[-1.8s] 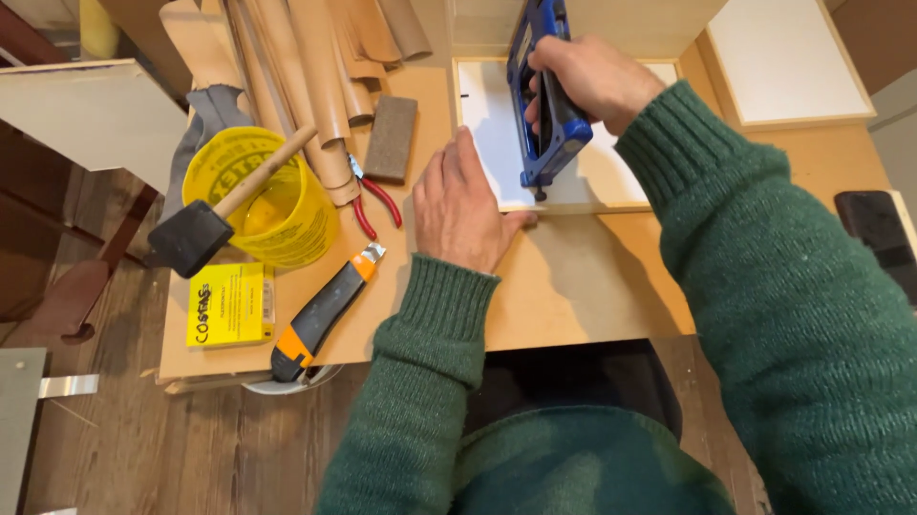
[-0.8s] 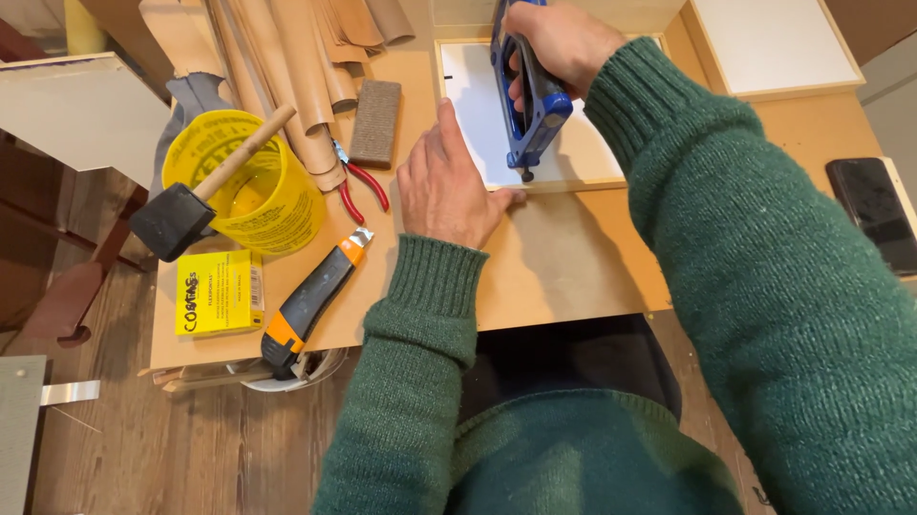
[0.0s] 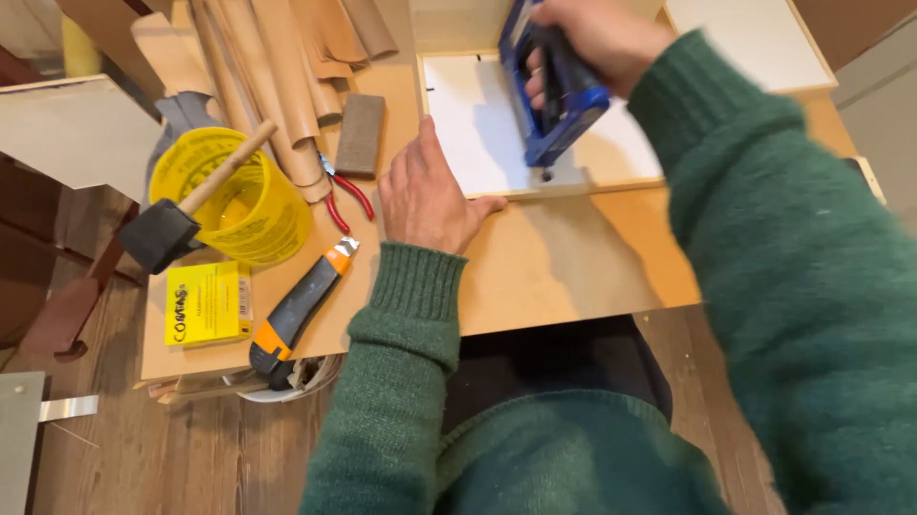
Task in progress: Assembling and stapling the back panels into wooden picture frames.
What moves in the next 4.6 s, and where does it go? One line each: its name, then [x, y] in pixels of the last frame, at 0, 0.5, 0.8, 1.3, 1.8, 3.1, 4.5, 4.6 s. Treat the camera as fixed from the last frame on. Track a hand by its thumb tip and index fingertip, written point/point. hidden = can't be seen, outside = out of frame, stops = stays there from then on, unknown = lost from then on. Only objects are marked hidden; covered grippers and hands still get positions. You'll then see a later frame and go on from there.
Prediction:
blue staple gun: [552, 83] [655, 104] [628, 98] [615, 94] [613, 98] [691, 101] [814, 170] [814, 170]
wooden picture frame with pink drawing: [542, 123] [548, 130] [551, 132] [551, 125] [551, 129] [551, 126] [563, 128] [568, 139]
left hand: [501, 205]/[423, 118] [511, 213]/[442, 131] [512, 212]/[440, 130] [513, 212]/[436, 131] [515, 213]/[433, 127] [510, 212]/[427, 127] [465, 190]/[408, 162] [463, 209]/[405, 179]
right hand: [541, 20]/[532, 65] [655, 42]/[639, 88] [624, 37]/[613, 79] [608, 29]/[602, 73] [603, 32]/[600, 75] [703, 33]/[668, 83] [658, 195]/[690, 153] [666, 208]/[702, 164]

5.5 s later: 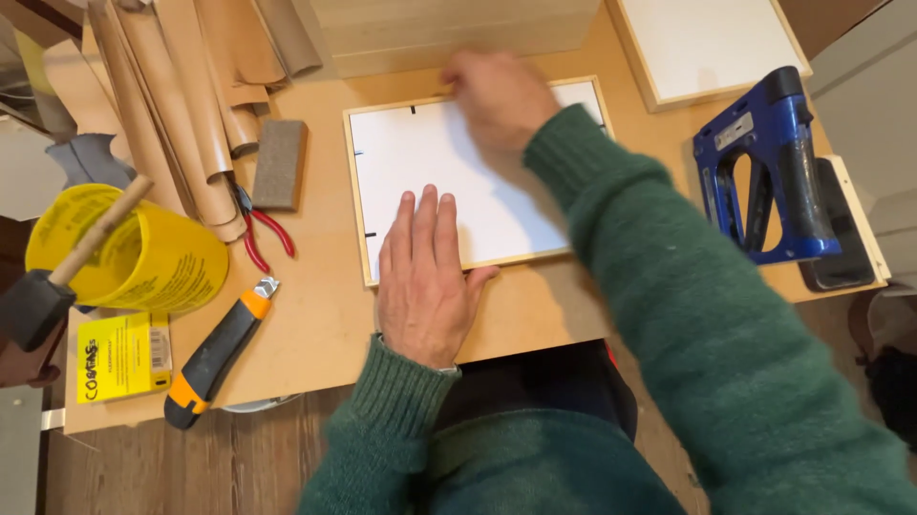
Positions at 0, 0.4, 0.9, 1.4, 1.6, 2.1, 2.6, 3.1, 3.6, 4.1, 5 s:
blue staple gun: [767, 172] [767, 172] [767, 172] [767, 172] [767, 172] [767, 172] [767, 172] [757, 181] [571, 130] [423, 114] [422, 112]
wooden picture frame with pink drawing: [476, 179] [483, 184] [481, 251] [489, 222] [498, 211] [479, 146] [482, 132] [476, 142] [472, 137] [452, 143] [454, 146]
left hand: [492, 266]/[441, 192] [479, 275]/[422, 197] [443, 354]/[389, 267] [381, 293]/[331, 228] [421, 315]/[360, 233] [409, 239]/[345, 177] [415, 225]/[350, 163] [420, 235]/[350, 156] [419, 231]/[336, 155] stops
right hand: [471, 76]/[454, 67] [491, 94]/[495, 100] [576, 195]/[591, 158] [611, 261]/[642, 203] [595, 291]/[636, 217] [574, 218]/[612, 155] [587, 201]/[627, 139] [762, 159]/[761, 172] [569, 105]/[553, 127] [407, 83]/[411, 111] [389, 53]/[406, 94]

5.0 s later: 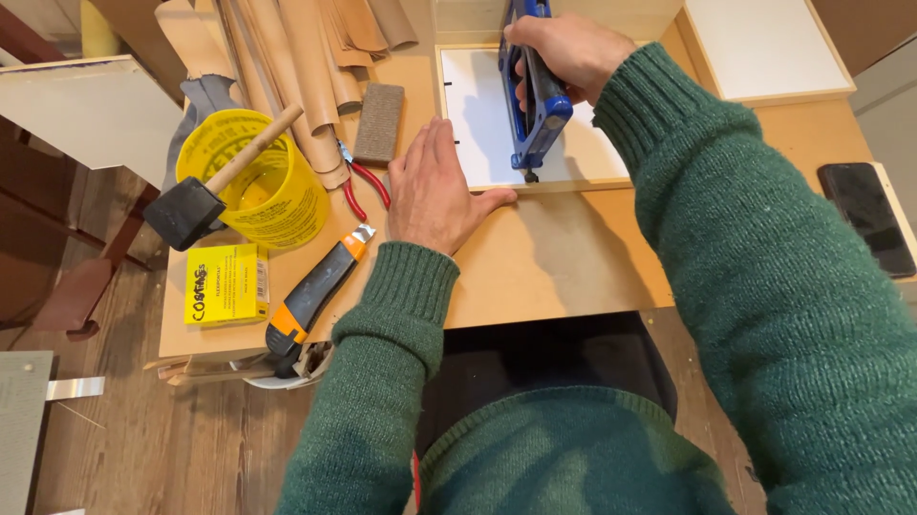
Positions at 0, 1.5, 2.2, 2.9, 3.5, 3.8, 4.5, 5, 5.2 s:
blue staple gun: [532, 86] [666, 76] [668, 74] [660, 72] [657, 88] [656, 86] [663, 83] [843, 126] [851, 139]
wooden picture frame with pink drawing: [559, 117] [573, 115] [588, 108] [586, 112] [584, 114] [583, 112] [585, 110] [594, 111] [594, 111]
left hand: [512, 197]/[442, 122] [521, 195]/[465, 121] [603, 198]/[590, 146] [605, 197]/[587, 137] [607, 198]/[587, 128] [607, 198]/[587, 128] [606, 196]/[589, 123] [612, 188]/[581, 121] [597, 134]/[548, 90]
right hand: [513, 29]/[518, 69] [666, 8]/[641, 61] [650, 35]/[638, 78] [642, 29]/[630, 72] [639, 31]/[630, 74] [637, 33]/[627, 73] [641, 37]/[630, 75] [827, 92]/[792, 128] [833, 113]/[804, 145]

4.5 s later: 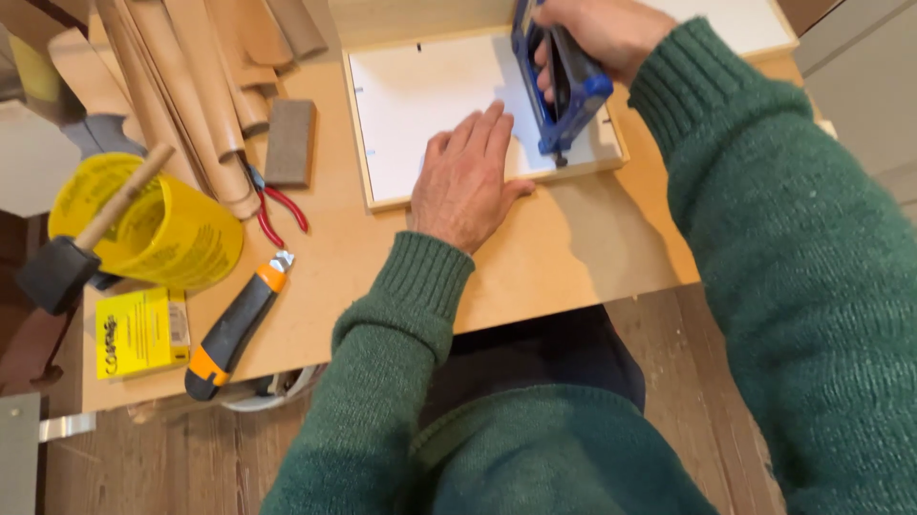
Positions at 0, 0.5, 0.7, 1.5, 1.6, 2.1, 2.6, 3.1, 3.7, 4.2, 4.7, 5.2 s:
blue staple gun: [560, 74] [741, 107] [757, 115] [752, 8] stops
wooden picture frame with pink drawing: [480, 114] [488, 115] [488, 115] [488, 115] [488, 115] [491, 119] [501, 151] [465, 167] [480, 166] [493, 172] outside outside
left hand: [534, 194]/[504, 119] [539, 185]/[496, 118] [503, 135]/[446, 94] [525, 186]/[475, 134] [603, 212]/[590, 155] [393, 154]/[365, 150] [356, 201]/[345, 176] [234, 205]/[228, 174] [295, 243]/[303, 207] [315, 257]/[307, 230] outside outside
right hand: [547, 20]/[543, 61] [742, 59]/[715, 100] [758, 77]/[734, 114] [733, 117]/[736, 109] [673, 127]/[677, 127] [608, 131]/[614, 114] [633, 185]/[627, 160] [708, 136]/[676, 111] [650, 182]/[650, 131] [637, 264]/[658, 153] outside outside

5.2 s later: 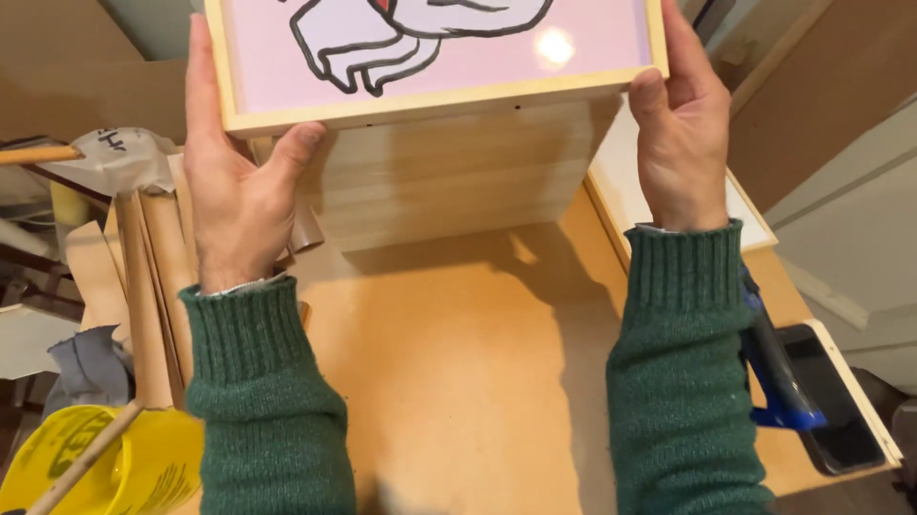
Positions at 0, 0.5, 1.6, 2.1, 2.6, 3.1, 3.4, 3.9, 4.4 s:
wooden picture frame with pink drawing: [441, 36] [448, 51] [441, 55] [436, 52] [438, 53] [440, 58] [431, 58] [441, 68] [441, 68]
left hand: [324, 123]/[201, 22] [344, 117]/[254, 40] [338, 119]/[259, 56] [339, 121]/[252, 58] [340, 125]/[250, 57] [307, 134]/[259, 77] [298, 133]/[247, 78] [251, 125]/[238, 102] [266, 159]/[249, 116]
right hand: [646, 77]/outside [634, 79]/[628, 20] [617, 73]/[615, 21] [599, 87]/[611, 20] [600, 91]/[615, 21] [610, 89]/[622, 45] [603, 90]/[622, 31] [646, 89]/[665, 49] outside

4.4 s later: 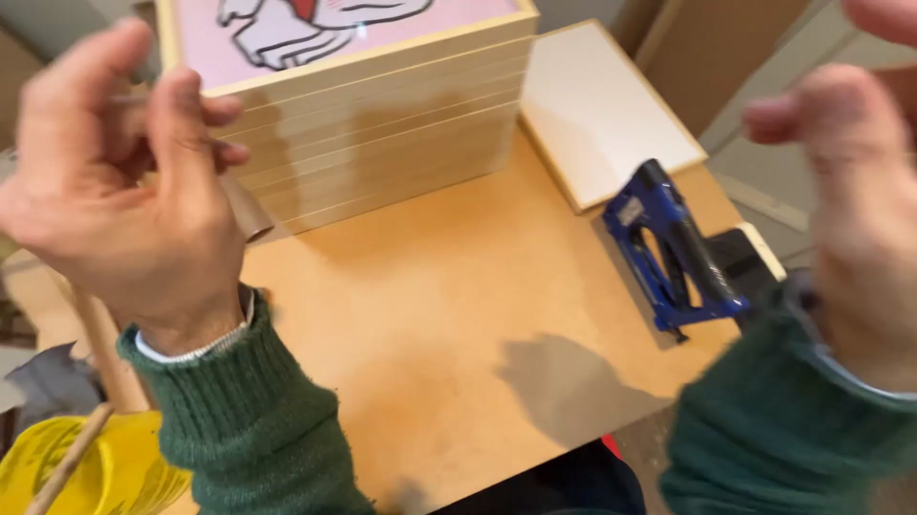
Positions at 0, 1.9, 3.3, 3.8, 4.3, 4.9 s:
blue staple gun: [669, 250] [669, 250] [669, 250] [669, 250] [657, 236] [453, 295]
wooden picture frame with white backing: [605, 114] [787, 197] [439, 307] [428, 303] [440, 298] [432, 312]
left hand: [181, 98]/[153, 52] [640, 278]/[556, 143] [367, 383]/[340, 330] [379, 369]/[321, 320] [491, 425]/[446, 366] [452, 437]/[345, 384]
right hand: [849, 123]/[831, 101] [859, 258]/[842, 180] [500, 334]/[534, 281] [511, 307]/[551, 247] [638, 198]/[651, 212] [445, 230]/[449, 255]

